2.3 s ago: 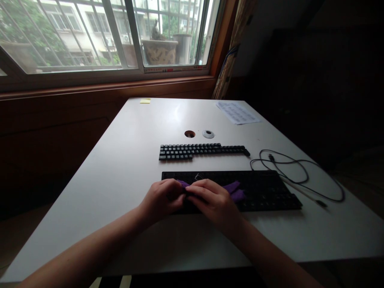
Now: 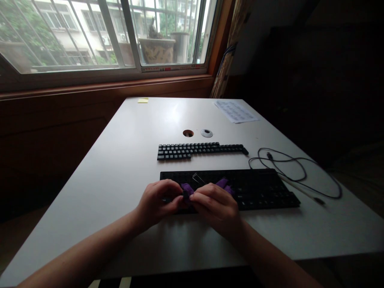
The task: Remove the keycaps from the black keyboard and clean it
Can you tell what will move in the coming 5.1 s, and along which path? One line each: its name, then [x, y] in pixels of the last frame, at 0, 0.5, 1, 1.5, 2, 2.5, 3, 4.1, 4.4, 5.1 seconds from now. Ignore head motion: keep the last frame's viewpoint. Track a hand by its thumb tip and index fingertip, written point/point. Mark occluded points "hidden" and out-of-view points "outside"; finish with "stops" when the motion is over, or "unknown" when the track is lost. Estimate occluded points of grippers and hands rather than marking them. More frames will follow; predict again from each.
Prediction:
purple cleaning cloth: [221, 186] [202, 192] [221, 185] [221, 185] [199, 193] [222, 185] stops
right hand: [196, 201]/[189, 199] [200, 194]/[197, 190] [195, 203]/[189, 195] [194, 203]/[188, 200] [201, 192]/[196, 187] [194, 198]/[189, 189] [193, 200]/[189, 193] [195, 201]/[187, 195] [199, 198]/[192, 193] [196, 201]/[189, 195]

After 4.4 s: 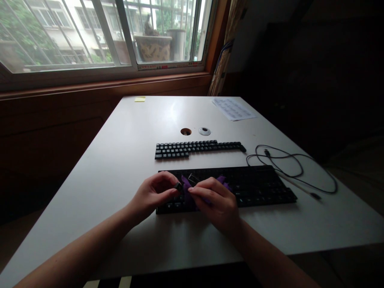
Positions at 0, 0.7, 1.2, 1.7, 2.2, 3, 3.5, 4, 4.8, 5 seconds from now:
purple cleaning cloth: [217, 182] [220, 182] [220, 182] [196, 190] [220, 181] [221, 181] [224, 179] [275, 171] [270, 168] [270, 168]
black keycap: [179, 188] [182, 191] [181, 192] [181, 191] [185, 191] [184, 189] [180, 182] [180, 182] [183, 184] [185, 180]
left hand: [178, 191]/[176, 187] [183, 197]/[180, 192] [183, 196]/[179, 192] [180, 196]/[178, 190] [183, 197]/[184, 189] [182, 192]/[183, 188] [177, 183]/[179, 180] [178, 182]/[181, 178] [180, 185]/[179, 183] [179, 181]/[178, 181]
right hand: [197, 195]/[189, 191] [194, 199]/[186, 193] [192, 199]/[184, 192] [198, 192]/[193, 188] [194, 196]/[189, 190] [194, 196]/[187, 190] [239, 166]/[238, 161] [305, 145]/[314, 136] [186, 189]/[182, 182] [190, 182]/[187, 177]

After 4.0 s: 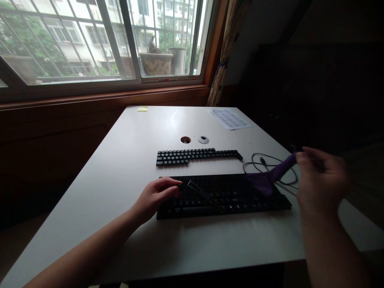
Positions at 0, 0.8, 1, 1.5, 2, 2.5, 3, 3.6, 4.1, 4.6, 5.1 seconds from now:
wire keycap puller: [206, 196] [206, 196] [206, 196] [206, 196] [206, 196] [206, 196] [206, 196] [206, 196] [206, 196] [209, 197] [215, 197]
black keycap: [179, 188] [183, 190] [185, 186] [193, 167] [193, 166] [190, 163] stops
left hand: [178, 188]/[181, 184] [180, 191]/[178, 189] [179, 187]/[178, 187] [180, 191]/[181, 193] [181, 192]/[181, 195] stops
right hand: [292, 155]/[300, 147] [185, 195]/[182, 188] [189, 189]/[186, 184] [195, 168]/[194, 166] [197, 167]/[195, 163] [197, 168]/[192, 164] [196, 167]/[191, 161] [196, 167]/[191, 160] [198, 165]/[192, 159] [211, 192]/[198, 196] [224, 214]/[206, 201]

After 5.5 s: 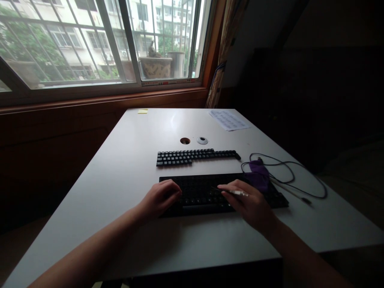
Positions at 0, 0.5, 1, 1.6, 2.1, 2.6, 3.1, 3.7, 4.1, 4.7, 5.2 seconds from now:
wire keycap puller: [228, 190] [220, 187] [224, 179] [205, 177] [198, 177] [197, 180] [200, 188] [205, 183] [207, 187] [206, 181] [200, 189]
black keycap: hidden hidden [211, 189] [187, 185] [180, 186] [178, 186] [176, 185] [176, 186] [178, 190] [180, 190] [183, 194]
right hand: [225, 195]/[218, 188] [214, 187]/[220, 196] [219, 179]/[222, 189] [204, 177]/[205, 188] [197, 178]/[196, 188] [198, 179]/[193, 188] [198, 192]/[192, 190] [204, 185]/[199, 190] [203, 187]/[207, 193] [201, 183]/[205, 178] [187, 199]/[185, 190]

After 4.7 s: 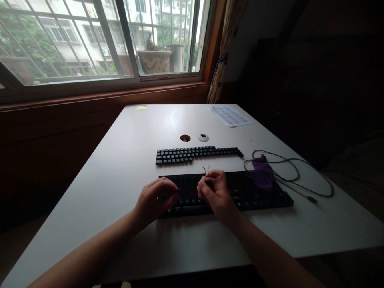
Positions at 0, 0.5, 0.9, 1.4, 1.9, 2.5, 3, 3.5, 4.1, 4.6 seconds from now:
wire keycap puller: [207, 181] [201, 189] [203, 189] [204, 190] [202, 192] [198, 199] [198, 199] [207, 178] hidden hidden
black keycap: [179, 190] [183, 194] [185, 193] [186, 191] [185, 191] [183, 194] [183, 194] [194, 178] [198, 163] [198, 163]
left hand: [176, 194]/[176, 192] [179, 196]/[180, 195] [180, 197]/[188, 189] [180, 197]/[188, 190] [181, 196]/[182, 190] [180, 195]/[181, 192] [180, 194]/[181, 192] [175, 188]/[179, 188] stops
right hand: [202, 183]/[206, 177] [187, 199]/[185, 190] [189, 196]/[187, 189] [189, 195]/[188, 188] [190, 196]/[188, 189] [188, 200]/[185, 192] [188, 200]/[186, 193] [200, 182]/[198, 175] [200, 164]/[199, 162] [203, 164]/[199, 161]

